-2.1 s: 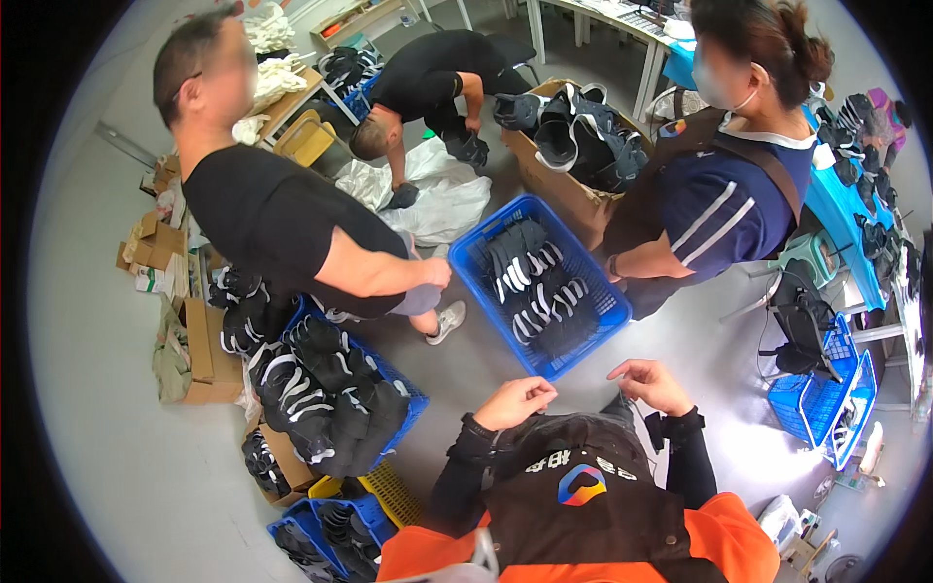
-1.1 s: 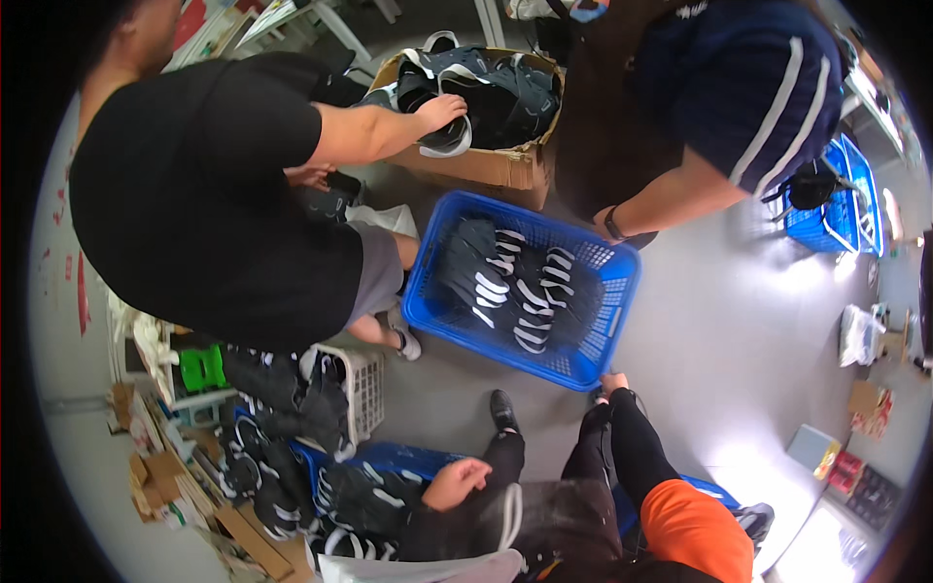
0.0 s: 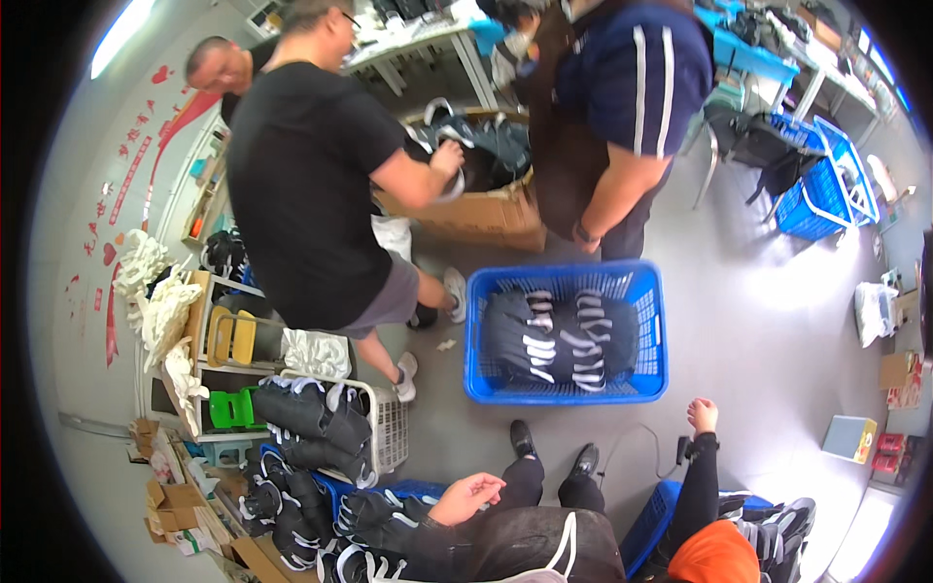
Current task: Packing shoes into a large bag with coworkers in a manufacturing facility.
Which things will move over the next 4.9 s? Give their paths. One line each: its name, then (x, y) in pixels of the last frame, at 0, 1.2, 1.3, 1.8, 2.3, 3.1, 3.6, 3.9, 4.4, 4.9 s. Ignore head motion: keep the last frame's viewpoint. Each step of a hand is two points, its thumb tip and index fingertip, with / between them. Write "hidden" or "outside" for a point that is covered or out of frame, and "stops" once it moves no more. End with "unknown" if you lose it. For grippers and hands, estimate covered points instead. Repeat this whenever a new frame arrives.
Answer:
left hand: (495, 486)/(501, 484) (397, 415)/(409, 408) (406, 418)/(419, 412) (441, 412)/(452, 407) (416, 416)/(428, 410) (430, 417)/(442, 411) (441, 414)/(452, 407) (437, 425)/(448, 419) stops
right hand: (693, 396)/(693, 393) (649, 309)/(641, 306) (651, 301)/(643, 299) (672, 303)/(664, 301) (639, 329)/(632, 326) (637, 328)/(631, 326) (649, 335)/(643, 331) (639, 334)/(633, 332) (618, 331)/(611, 328) (626, 332)/(619, 331)

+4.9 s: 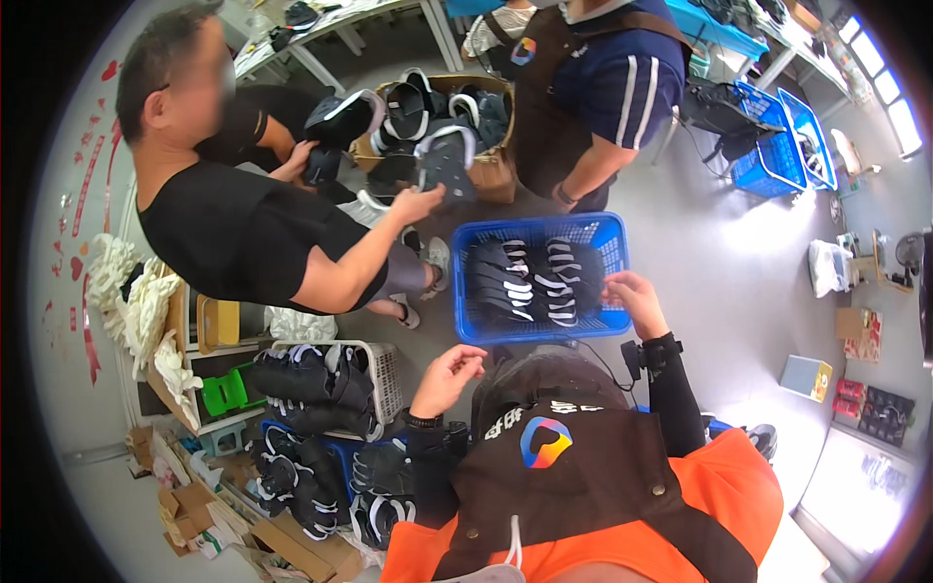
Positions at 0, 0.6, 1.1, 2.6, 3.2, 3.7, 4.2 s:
left hand: (480, 358)/(486, 353) (480, 360)/(484, 357) (482, 359)/(488, 355) (487, 363)/(492, 358) (499, 357)/(503, 353) stops
right hand: (613, 280)/(608, 279) (600, 304)/(594, 303) (597, 300)/(591, 300) (592, 295)/(585, 296) stops

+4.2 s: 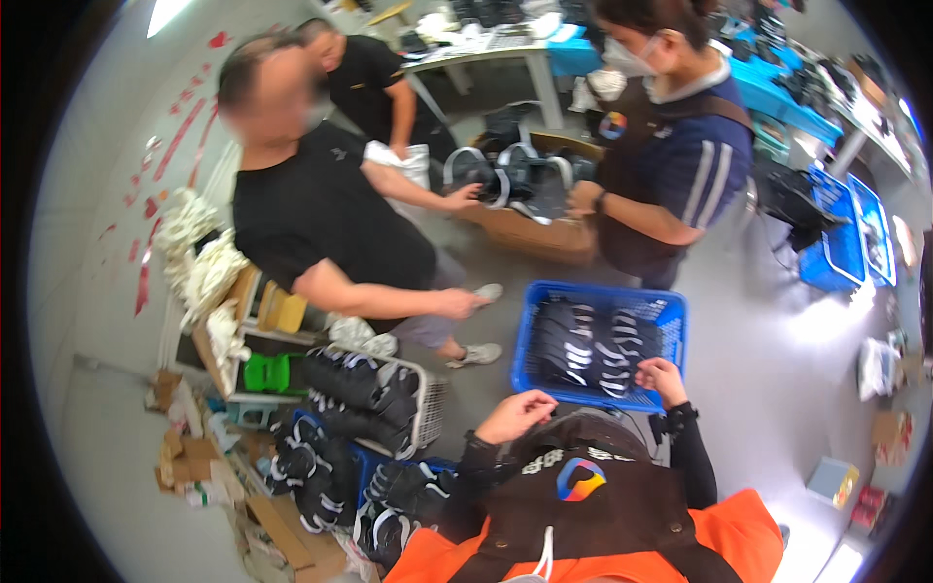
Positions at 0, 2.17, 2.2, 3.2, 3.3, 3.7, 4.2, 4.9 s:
left hand: (550, 404)/(554, 403) (530, 404)/(534, 402) (530, 404)/(534, 403) (526, 409)/(532, 407) (527, 411)/(532, 409) (532, 400)/(537, 398) (500, 368)/(502, 355) (471, 344)/(478, 319)
right hand: (646, 363)/(641, 363) (619, 368)/(618, 372) (618, 368)/(617, 372) (617, 378)/(616, 383) (617, 379)/(616, 384) (634, 293)/(629, 291) (653, 267)/(659, 248) (482, 340)/(510, 286)

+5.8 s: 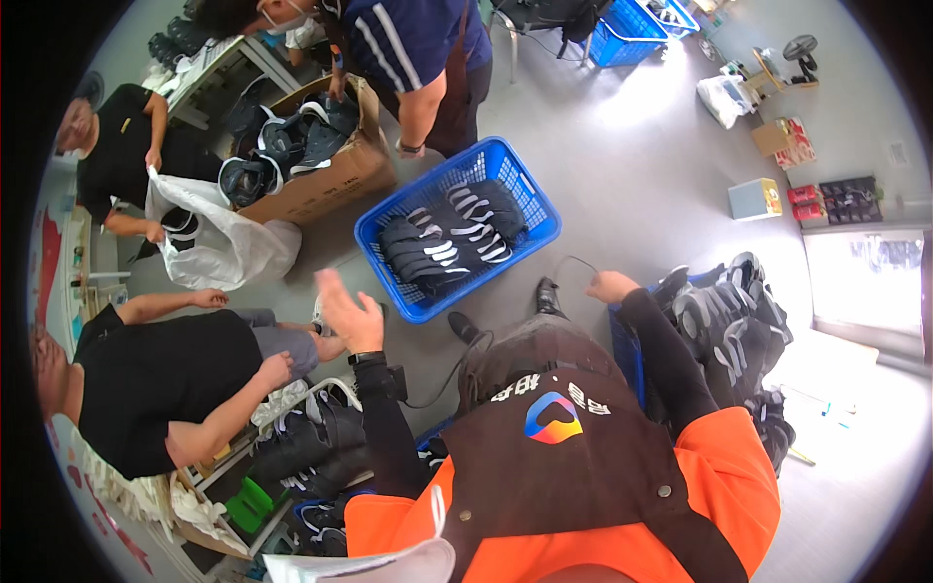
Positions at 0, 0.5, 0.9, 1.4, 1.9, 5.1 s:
left hand: (359, 290)/(327, 270) (447, 305)/(418, 280) (437, 325)/(408, 309) (422, 319)/(408, 310) (410, 318)/(404, 312) unknown
right hand: (585, 287)/(596, 286) (613, 250)/(614, 249) (581, 244)/(582, 241) (551, 249)/(556, 245) (529, 256)/(535, 253) (536, 235)/(541, 231)

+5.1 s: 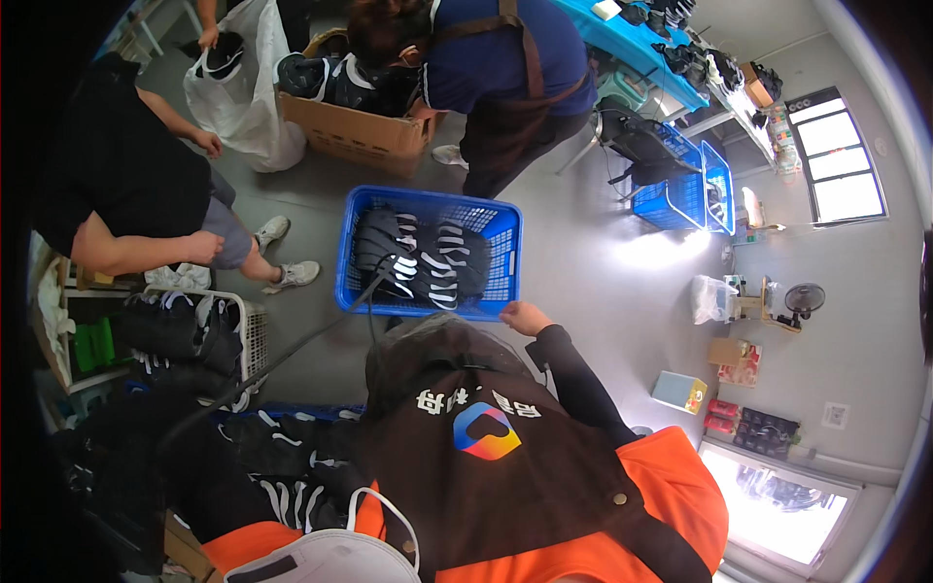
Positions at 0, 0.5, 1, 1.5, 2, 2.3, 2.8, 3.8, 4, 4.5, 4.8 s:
right hand: (500, 312)/(505, 312) (498, 314)/(502, 312) (497, 315)/(502, 313) (496, 318)/(501, 317) (499, 328)/(504, 328) (495, 331)/(499, 326) (434, 302)/(433, 295) (518, 374)/(516, 376) (509, 383)/(506, 384) (484, 380)/(482, 382) (483, 389)/(479, 390)

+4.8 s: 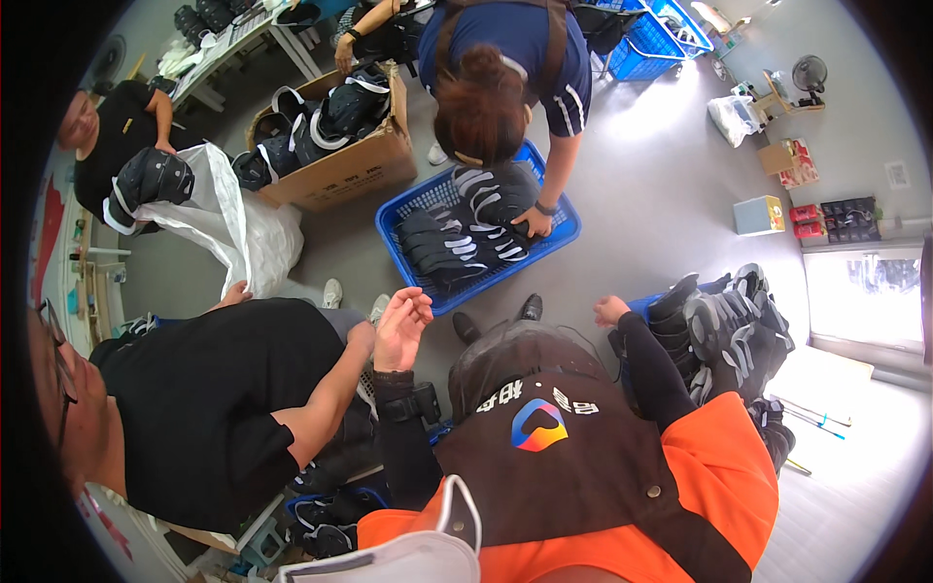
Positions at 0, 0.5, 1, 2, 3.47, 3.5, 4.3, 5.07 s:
right hand: (595, 304)/(593, 307) (594, 294)/(592, 297) (589, 286)/(588, 288) (582, 283)/(580, 287) (578, 282)/(577, 289) (578, 282)/(577, 289) (545, 260)/(553, 259) (502, 227)/(502, 219)

